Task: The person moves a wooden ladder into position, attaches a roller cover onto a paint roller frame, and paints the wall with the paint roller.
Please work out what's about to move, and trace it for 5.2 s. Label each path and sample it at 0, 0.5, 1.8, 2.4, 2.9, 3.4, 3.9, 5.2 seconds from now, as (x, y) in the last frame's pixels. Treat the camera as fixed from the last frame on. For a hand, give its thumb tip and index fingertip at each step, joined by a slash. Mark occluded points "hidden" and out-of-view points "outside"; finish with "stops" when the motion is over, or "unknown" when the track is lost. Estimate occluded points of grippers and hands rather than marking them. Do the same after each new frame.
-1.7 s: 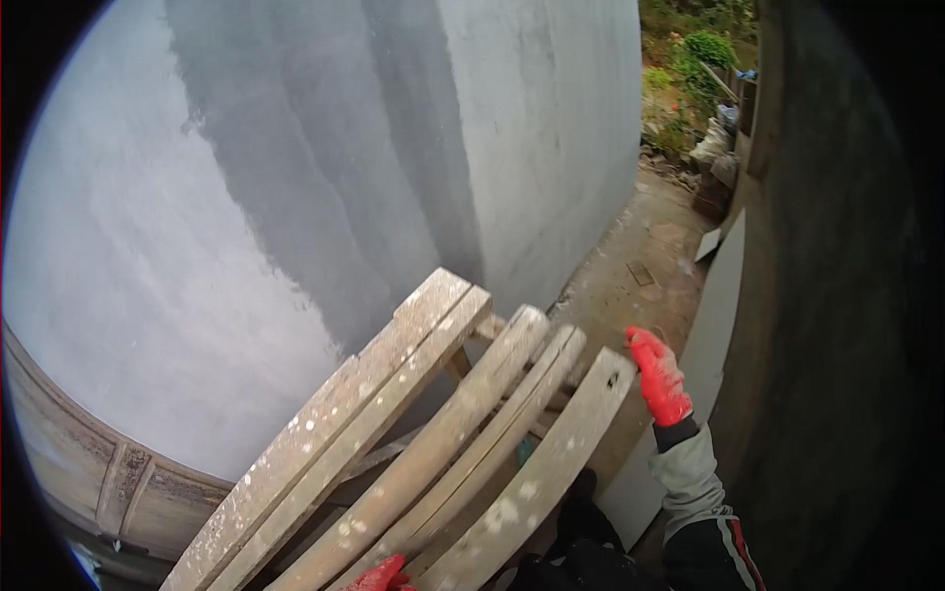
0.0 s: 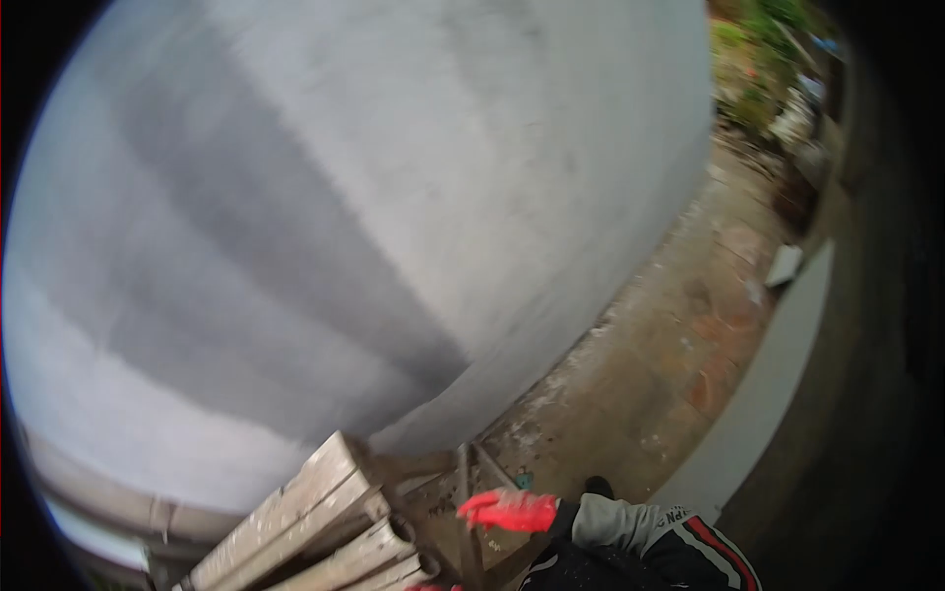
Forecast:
paint-spattered wooden trestle ladder: (303, 547) (319, 576) (319, 581) (312, 569) (342, 590) stops
left hand: (456, 590)/(444, 590) outside outside outside outside outside outside (499, 557)/(483, 543)
right hand: (468, 514)/(454, 513) (374, 414)/(368, 425) (333, 431)/(331, 453) (303, 444)/(300, 446) (317, 473)/(304, 466) (318, 479)/(303, 467) (309, 499)/(297, 484) (314, 511)/(283, 507)

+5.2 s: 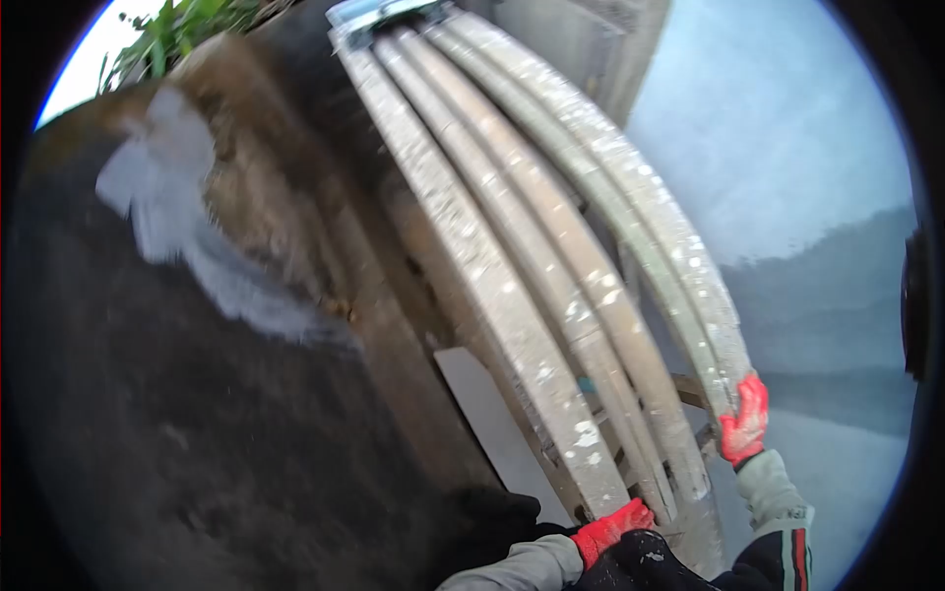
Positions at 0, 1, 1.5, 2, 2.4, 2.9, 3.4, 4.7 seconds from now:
left hand: (623, 511)/(640, 505) (589, 250)/(556, 209) (589, 248)/(552, 210) (588, 243)/(548, 212) (573, 219)/(537, 195) (493, 142)/(456, 130) (465, 119)/(427, 112) (463, 125)/(426, 114)
right hand: (733, 417)/(745, 383) (744, 370)/(764, 357) (743, 375)/(758, 362) (690, 234)/(708, 211) (564, 114)/(570, 88) (561, 110)/(573, 84) (559, 109)/(575, 82) outside

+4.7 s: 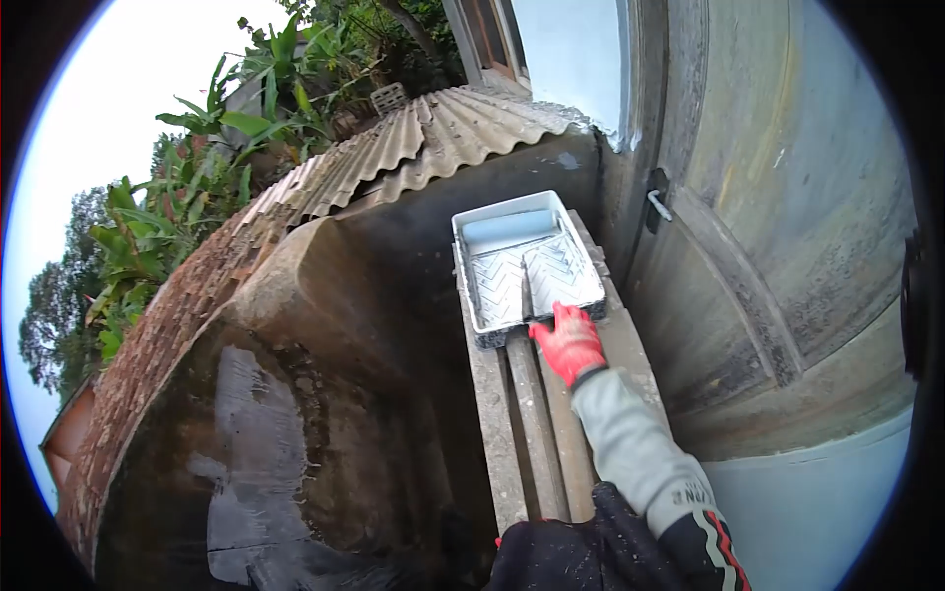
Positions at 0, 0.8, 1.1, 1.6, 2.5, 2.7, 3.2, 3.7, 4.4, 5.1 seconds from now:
paint roller with pale blue cover: (515, 241) (516, 244) (515, 225) (511, 200) (501, 220) (494, 225) stops
left hand: (569, 543)/(542, 517) (558, 550)/(534, 527) (529, 546)/(527, 525) (553, 540)/(543, 518) (558, 547)/(536, 520) (565, 549)/(534, 522) stops
right hand: (538, 332)/(562, 309) (527, 292)/(532, 294) (535, 294)/(533, 294) (532, 302)/(527, 297) (521, 316)/(520, 316) (518, 318)/(520, 320) (518, 319)/(520, 321) (519, 318)/(521, 319) (532, 321)/(533, 320) (530, 330)/(531, 329)

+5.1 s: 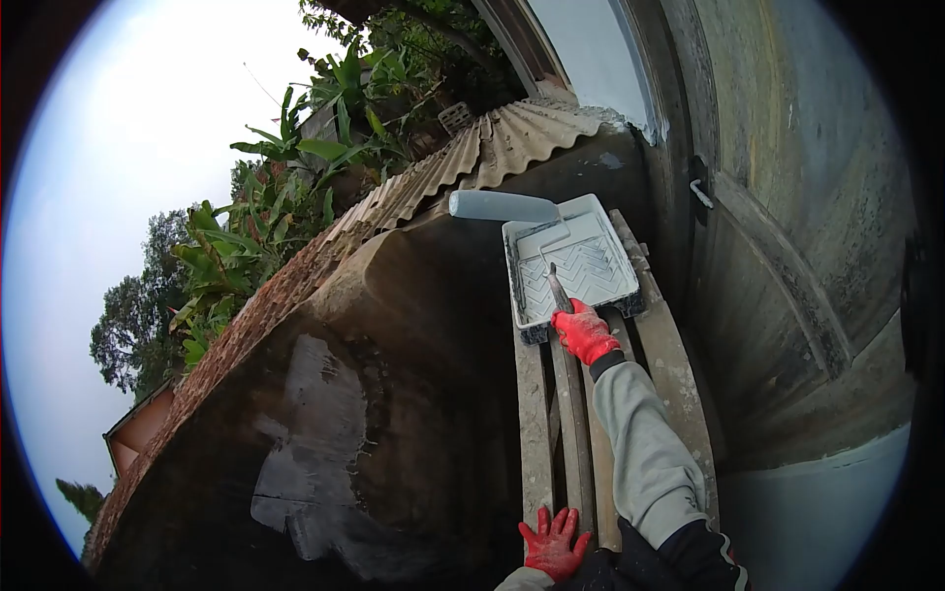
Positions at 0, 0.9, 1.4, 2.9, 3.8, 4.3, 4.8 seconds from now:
paint roller with pale blue cover: (524, 225) (505, 204) (508, 199) (538, 199) stops
left hand: (587, 536)/(570, 510) (551, 400)/(529, 377) (543, 376)/(509, 376) (580, 247)/(587, 257) (574, 245)/(580, 258) (567, 240)/(577, 259) (563, 231)/(575, 254)
right hand: (553, 315)/(556, 315) (560, 311)/(560, 311) (580, 299)/(576, 296) (571, 289)/(568, 286) (568, 294)/(573, 282) (566, 285)/(573, 278) (565, 287)/(570, 281)

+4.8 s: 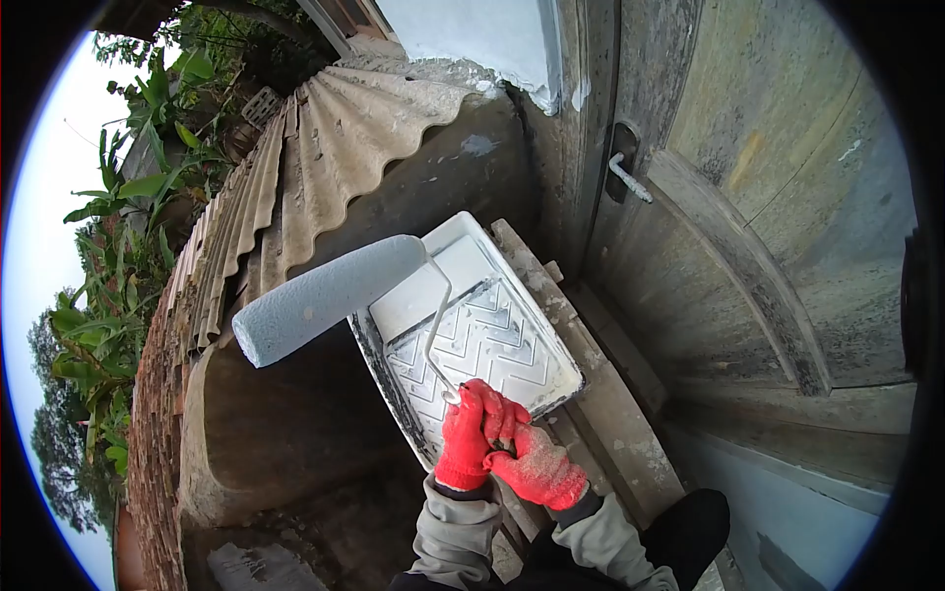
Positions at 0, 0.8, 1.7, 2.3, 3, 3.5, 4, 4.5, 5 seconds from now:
paint roller with pale blue cover: (374, 307) (363, 313) (371, 315) (389, 300) (408, 284) (410, 283) (408, 279) stops
left hand: (459, 386)/(491, 415) (464, 400)/(491, 429) (477, 407)/(500, 432) (491, 391)/(504, 423) (511, 400)/(518, 413) (512, 401)/(519, 418) (506, 395)/(516, 419) (505, 394)/(517, 408) (506, 396)/(515, 408)
right hand: (487, 460)/(488, 433) (486, 471)/(489, 444) (495, 474)/(493, 447) (501, 469)/(499, 445) (507, 474)/(503, 464) (510, 475)/(496, 456) (508, 471)/(500, 461) (503, 467)/(497, 455) (501, 469)/(490, 436)

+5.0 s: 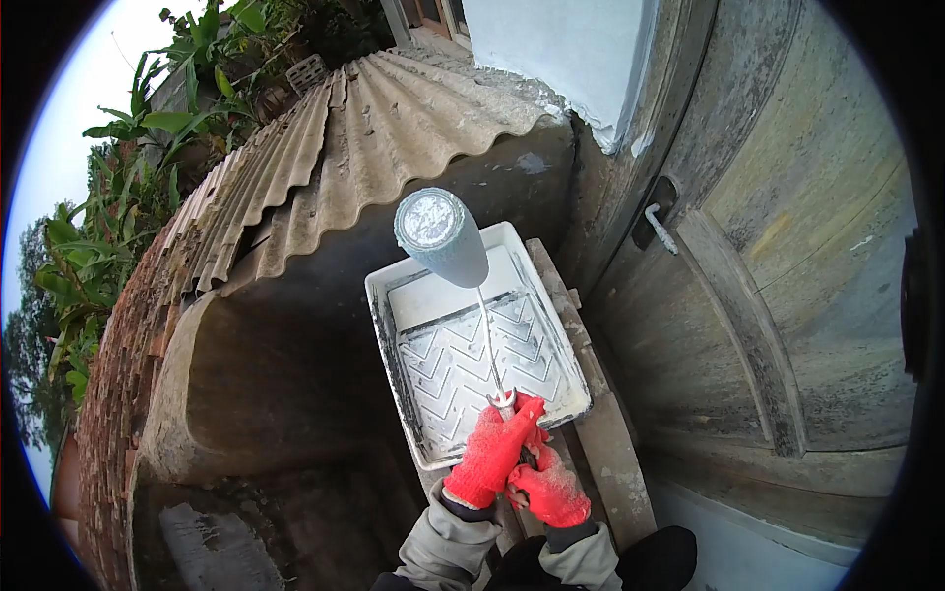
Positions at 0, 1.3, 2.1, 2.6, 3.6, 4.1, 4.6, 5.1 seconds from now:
paint roller with pale blue cover: (456, 266) (456, 265) (434, 274) (426, 279) (419, 286) (411, 288) stops
left hand: (533, 402)/(537, 415) (535, 400)/(539, 412) (531, 397)/(537, 404) (526, 397)/(536, 405) (515, 396)/(526, 413) (507, 391)/(523, 418) (504, 396)/(520, 424) (500, 396)/(522, 420)
right hand: (511, 473)/(503, 440) (511, 469)/(504, 452) (508, 465)/(513, 419) (505, 469)/(510, 419) (505, 471)/(513, 414) (500, 476)/(510, 419) (498, 477)/(504, 433) (497, 479)/(514, 423)

